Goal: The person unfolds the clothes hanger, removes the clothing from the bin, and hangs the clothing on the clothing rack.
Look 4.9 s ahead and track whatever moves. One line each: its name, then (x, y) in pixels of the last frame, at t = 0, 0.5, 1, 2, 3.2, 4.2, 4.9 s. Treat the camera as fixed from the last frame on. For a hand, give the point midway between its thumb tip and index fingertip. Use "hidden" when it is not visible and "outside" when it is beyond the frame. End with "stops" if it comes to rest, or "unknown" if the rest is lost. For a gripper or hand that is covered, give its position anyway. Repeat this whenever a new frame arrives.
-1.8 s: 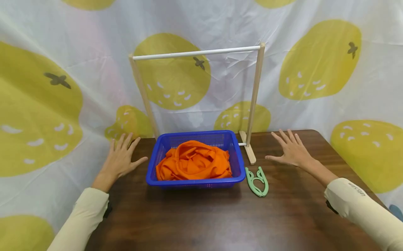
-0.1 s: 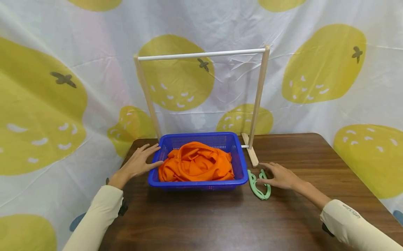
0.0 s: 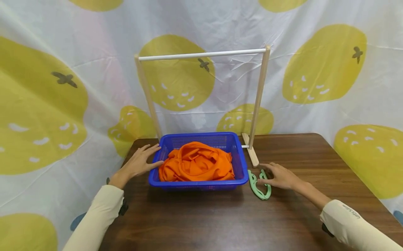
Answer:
green folding clothes hanger: (263, 195) (262, 196) (263, 194) (255, 166) (214, 158) (208, 154) (208, 143)
left hand: (166, 153) (166, 154) (166, 153) (168, 151) (198, 137) (193, 136) (183, 144)
right hand: (258, 171) (259, 174) (260, 169) (254, 140) (215, 133) (212, 131) (225, 121)

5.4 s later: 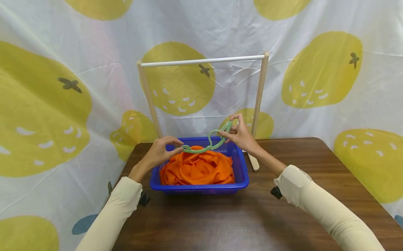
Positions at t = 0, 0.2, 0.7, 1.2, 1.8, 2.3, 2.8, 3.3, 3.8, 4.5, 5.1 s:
green folding clothes hanger: (209, 148) (208, 148) (208, 148) (204, 145) (203, 136) (203, 136) (208, 138) (208, 139) (208, 140) (210, 141) (207, 144)
left hand: (187, 147) (191, 147) (195, 150) (192, 147) (190, 142) (190, 143) (195, 143) (194, 144) (193, 143) (192, 140) (199, 143)
right hand: (226, 126) (225, 127) (226, 128) (229, 129) (227, 138) (223, 143) (213, 138) (211, 136) (211, 137) (213, 139) (210, 141)

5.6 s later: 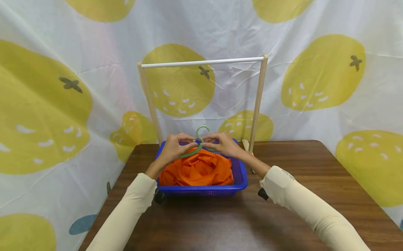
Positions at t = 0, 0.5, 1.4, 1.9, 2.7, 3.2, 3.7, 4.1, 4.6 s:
green folding clothes hanger: (201, 144) (205, 144) (212, 140) (213, 138) (210, 139) (207, 136) (208, 136) (203, 138) (199, 140)
left hand: (199, 142) (184, 133) (164, 145) (167, 149) (186, 150) (182, 149) (184, 149) (195, 145) (201, 142)
right hand: (205, 141) (208, 143) (214, 139) (215, 136) (213, 137) (218, 141) (223, 143) (219, 144) (215, 146)

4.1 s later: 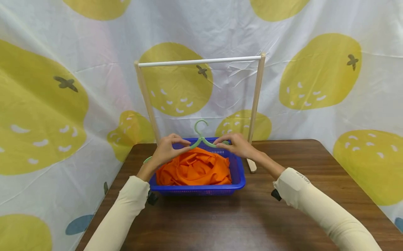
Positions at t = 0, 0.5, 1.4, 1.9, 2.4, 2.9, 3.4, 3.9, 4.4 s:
green folding clothes hanger: (201, 138) (197, 141) (192, 142) (193, 145) (193, 146) (190, 147) (186, 147) (182, 145) (182, 143)
right hand: (217, 144) (213, 146) (216, 141) (210, 140) (208, 139) (217, 133) (225, 134) (230, 137) (230, 144)

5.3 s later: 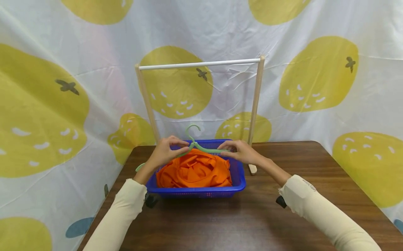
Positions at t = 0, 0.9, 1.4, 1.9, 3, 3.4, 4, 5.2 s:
green folding clothes hanger: (194, 143) (213, 141) (222, 141) (231, 142) (226, 146) (220, 144) (216, 144) (213, 142)
left hand: (192, 147) (187, 150) (187, 152) (176, 155) (180, 161) (186, 155) (196, 151) (193, 148)
right hand: (221, 151) (219, 143) (221, 143) (232, 143) (226, 147) (220, 146) (217, 145) (214, 142)

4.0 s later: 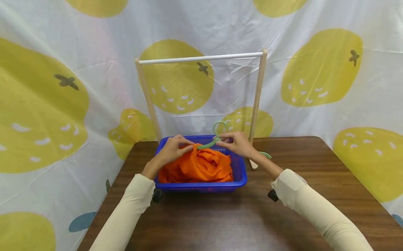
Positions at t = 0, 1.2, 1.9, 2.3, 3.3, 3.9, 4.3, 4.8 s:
green folding clothes hanger: (217, 139) (214, 137) (215, 134) (215, 134) (214, 136) (207, 136) stops
left hand: (197, 145) (194, 143) (188, 136) (186, 140) (183, 144) (194, 144) (198, 143) (200, 138)
right hand: (217, 140) (215, 137) (217, 135) (217, 135) (215, 136) (209, 137) stops

